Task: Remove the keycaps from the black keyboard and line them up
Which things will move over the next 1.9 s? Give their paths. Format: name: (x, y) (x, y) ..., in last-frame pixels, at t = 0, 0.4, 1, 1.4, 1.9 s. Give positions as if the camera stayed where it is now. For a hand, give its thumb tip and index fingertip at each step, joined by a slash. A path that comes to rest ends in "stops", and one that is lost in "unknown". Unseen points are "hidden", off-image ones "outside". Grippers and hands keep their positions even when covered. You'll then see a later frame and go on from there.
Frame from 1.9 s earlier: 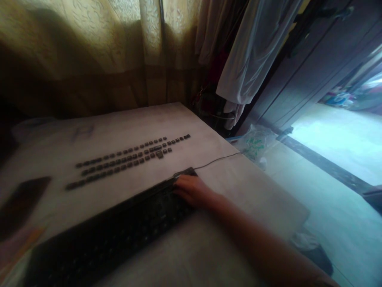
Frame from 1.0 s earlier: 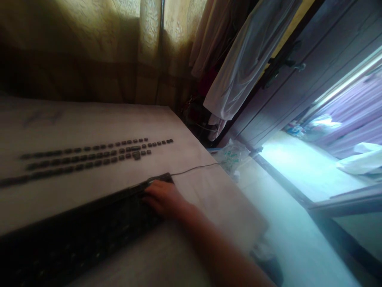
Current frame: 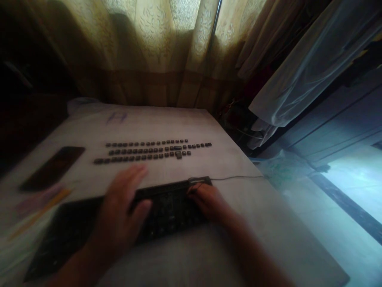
left hand: (160, 208)/(155, 176) (171, 239)/(165, 191) (170, 224)/(168, 190) (186, 206)/(189, 195) (176, 197)/(177, 193)
right hand: (190, 195)/(188, 198) (193, 193)/(189, 196) (195, 190)/(191, 192) (191, 195)/(186, 196) (189, 200)/(179, 195)

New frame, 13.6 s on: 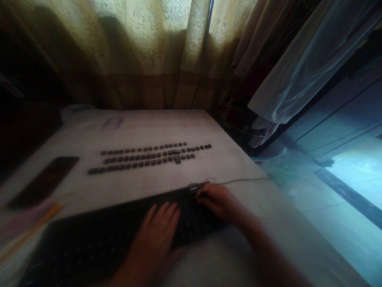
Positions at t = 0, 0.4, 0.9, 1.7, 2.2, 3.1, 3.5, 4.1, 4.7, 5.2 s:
black wire keycap puller: (204, 192) (204, 191) (203, 192) (218, 188) (202, 209) hidden hidden hidden hidden hidden
small black keycap: hidden hidden hidden hidden hidden (172, 221) (165, 211) hidden hidden hidden
left hand: (184, 245)/(181, 213) (183, 244)/(181, 213) (182, 244)/(181, 213) (183, 243)/(182, 212) (177, 233)/(177, 210) (169, 223)/(173, 216) (161, 213)/(165, 209) (174, 229)/(174, 227) (174, 230)/(175, 227) (158, 216)/(164, 213)
right hand: (200, 199)/(196, 201) (199, 199)/(197, 202) (198, 199)/(196, 201) (206, 192)/(203, 196) (191, 215)/(186, 219) (181, 232)/(172, 229) (179, 231)/(171, 227) (178, 231)/(171, 220) (179, 233)/(169, 224) (205, 199)/(198, 191)

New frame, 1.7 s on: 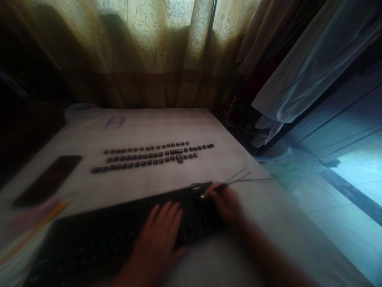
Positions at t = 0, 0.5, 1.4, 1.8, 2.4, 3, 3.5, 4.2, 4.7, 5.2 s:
black wire keycap puller: (221, 188) (205, 210) hidden hidden hidden hidden hidden hidden hidden hidden
small black keycap: hidden hidden (176, 222) (168, 212) hidden hidden hidden (209, 156) (199, 153) (200, 154)
left hand: (186, 244)/(184, 212) (179, 233)/(180, 210) (171, 224)/(176, 216) (164, 213)/(168, 209) (177, 229)/(177, 227) (177, 231)/(178, 227) (161, 216)/(167, 213) (163, 219)/(170, 219) unknown
right hand: (209, 192)/(206, 197) (194, 216)/(189, 220) (184, 233)/(175, 230) (182, 231)/(174, 227) (181, 232)/(174, 220) (182, 234)/(173, 224) (208, 200)/(201, 191) (210, 157)/(206, 155) (200, 156)/(197, 153) (201, 156)/(198, 154)

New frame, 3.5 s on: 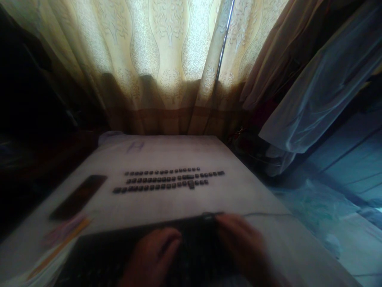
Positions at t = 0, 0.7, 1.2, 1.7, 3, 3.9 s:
small black keycap: hidden (221, 184) (211, 180) (212, 180) stops
left hand: (176, 242)/(181, 241) (177, 247)/(183, 248) unknown
right hand: (222, 230)/(215, 220) (222, 184)/(217, 182) (212, 182)/(209, 180) (213, 183)/(210, 181) (216, 234)/(206, 230) (197, 260)/(192, 260)

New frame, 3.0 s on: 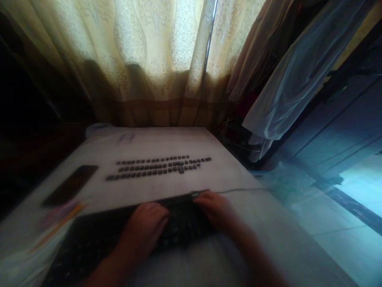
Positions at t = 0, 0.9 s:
right hand: (201, 205)/(192, 203) (184, 227)/(180, 227)

